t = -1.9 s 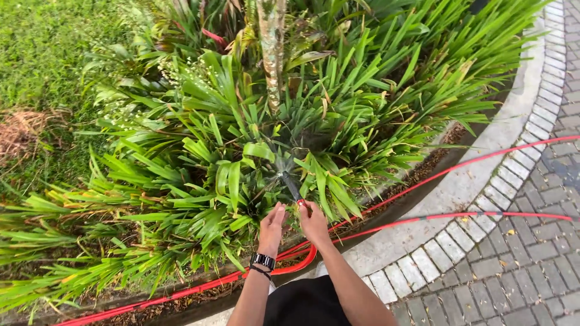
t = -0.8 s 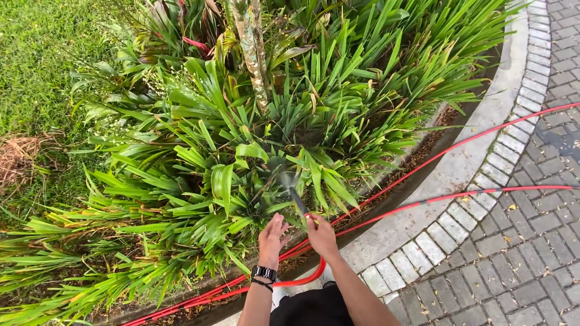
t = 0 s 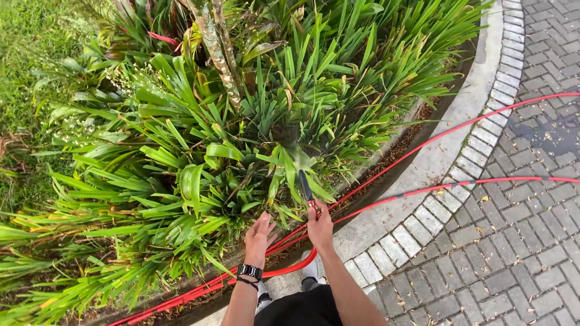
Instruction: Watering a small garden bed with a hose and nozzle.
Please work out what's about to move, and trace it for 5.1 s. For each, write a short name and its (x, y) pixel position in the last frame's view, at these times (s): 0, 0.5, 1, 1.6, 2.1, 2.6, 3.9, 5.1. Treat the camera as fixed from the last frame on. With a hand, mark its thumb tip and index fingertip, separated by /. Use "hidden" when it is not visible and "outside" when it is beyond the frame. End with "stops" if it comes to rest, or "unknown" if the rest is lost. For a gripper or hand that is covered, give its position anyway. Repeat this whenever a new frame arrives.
red hose with black spray nozzle: (305, 188) (276, 215) (248, 255) (262, 262) (258, 251) (303, 208) (458, 84) (397, 94)
left hand: (265, 218)/(266, 214) (264, 238)/(264, 234) (236, 280)/(236, 268) (249, 296)/(249, 283) (267, 270)/(268, 259) (311, 226)/(308, 220) (411, 141)/(404, 141) (402, 108)/(404, 112)
right hand: (311, 209)/(317, 200) (289, 232)/(290, 226) (264, 271)/(265, 259) (278, 276)/(280, 266) (279, 270)/(278, 258) (323, 227)/(322, 219) (471, 102)/(470, 99) (416, 106)/(415, 104)

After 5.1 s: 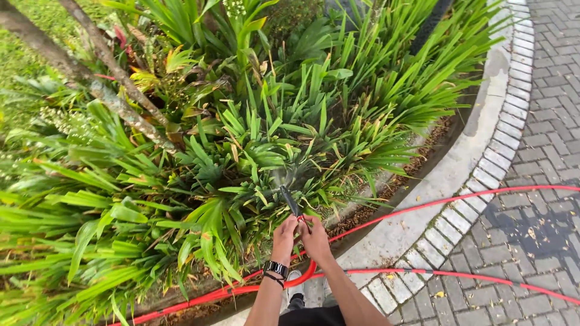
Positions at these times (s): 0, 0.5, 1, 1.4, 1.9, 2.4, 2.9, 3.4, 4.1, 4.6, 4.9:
red hose with black spray nozzle: (291, 202) (321, 194) (352, 183) (307, 200) (247, 225) (209, 233) (227, 222) (232, 224) (235, 222) (237, 219) (240, 218)
left hand: (292, 219)/(299, 221) (307, 215)/(308, 210) (315, 221)/(314, 219) (283, 230)/(284, 224) (250, 239)/(253, 231) (222, 249)/(219, 240) (233, 244)/(233, 233) (241, 247)/(243, 237) (241, 247)/(245, 236) (243, 243)/(245, 233) (246, 242)/(248, 231)
right hand: (303, 223)/(307, 217) (333, 211)/(333, 209) (363, 200)/(364, 199) (320, 216)/(321, 212) (262, 240)/(267, 232) (224, 249)/(227, 239) (239, 241)/(244, 231) (244, 246)/(250, 237) (248, 244)/(253, 235) (249, 242)/(254, 234) (251, 241)/(256, 232)

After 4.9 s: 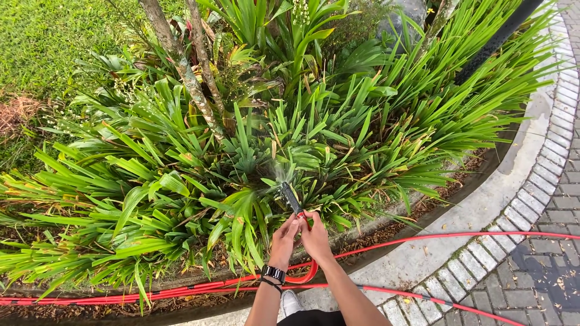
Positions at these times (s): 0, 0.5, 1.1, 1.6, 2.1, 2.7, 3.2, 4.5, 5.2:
red hose with black spray nozzle: (292, 198) (293, 197) (294, 197) (297, 197) (295, 200) (306, 190) (318, 185) (370, 209) (365, 199)
left hand: (295, 222)/(295, 214) (298, 221)/(296, 213) (298, 221)/(296, 213) (299, 222)/(300, 214) (292, 225)/(293, 218) (299, 224)/(299, 215) (315, 235)/(317, 232) (358, 235)/(348, 223) (360, 241)/(352, 232)
right hand: (302, 220)/(305, 214) (304, 219)/(307, 213) (305, 219)/(308, 213) (306, 218)/(309, 214) (305, 221)/(308, 216) (309, 214)/(306, 220) (320, 215)/(309, 221) (381, 231)/(368, 237) (381, 223)/(370, 225)

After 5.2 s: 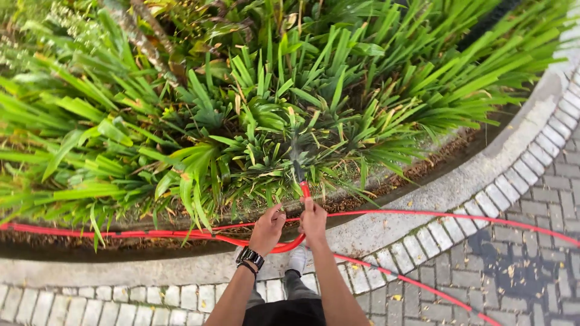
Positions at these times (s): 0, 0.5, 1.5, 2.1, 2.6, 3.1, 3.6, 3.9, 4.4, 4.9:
red hose with black spray nozzle: (299, 172) (274, 177) (34, 246) outside outside outside outside outside outside outside
left hand: (283, 216)/(280, 205) (264, 227)/(260, 218) (76, 299)/(78, 286) outside outside outside outside outside outside outside
right hand: (309, 199)/(300, 200) (281, 203)/(274, 204) (58, 274)/(67, 269) outside/(3, 234) outside outside outside outside outside outside

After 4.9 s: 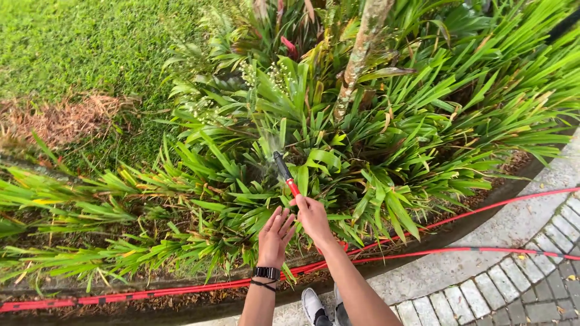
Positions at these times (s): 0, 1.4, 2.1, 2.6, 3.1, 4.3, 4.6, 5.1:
red hose with black spray nozzle: (283, 168) (498, 153) (564, 162) outside outside outside outside outside
left hand: (278, 217)/(280, 207) (503, 176)/(500, 175) (563, 180)/(567, 186) outside outside outside outside outside
right hand: (299, 195)/(291, 206) (516, 191)/(500, 202) outside/(562, 205) outside outside outside outside outside

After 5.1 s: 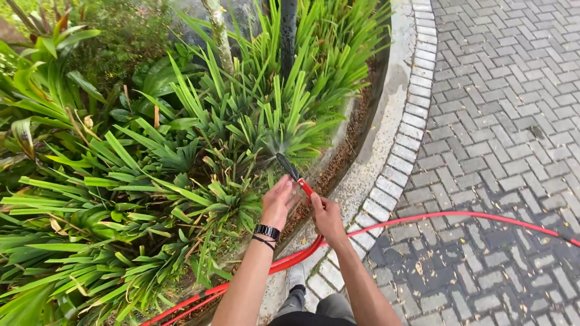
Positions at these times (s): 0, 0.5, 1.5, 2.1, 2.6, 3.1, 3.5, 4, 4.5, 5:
red hose with black spray nozzle: (289, 168) (292, 157) (298, 131) (249, 149) (225, 175) (236, 164) (231, 182) (235, 181) (216, 212) (208, 213)
left hand: (288, 184)/(288, 176) (291, 173)/(287, 168) (304, 163)/(295, 161) (264, 180)/(256, 176) (240, 192)/(234, 191) (242, 189)/(238, 186) (246, 194)/(243, 191) (245, 200)/(241, 199) (233, 215)/(233, 212) (227, 219)/(230, 214)
right hand: (314, 195)/(305, 204) (318, 176)/(312, 189) (321, 144)/(317, 156) (275, 161)/(275, 173) (253, 183)/(255, 192) (261, 178)/(260, 188) (257, 193)/(260, 200) (263, 193)/(263, 201) (245, 217)/(250, 223) (238, 218)/(243, 222)

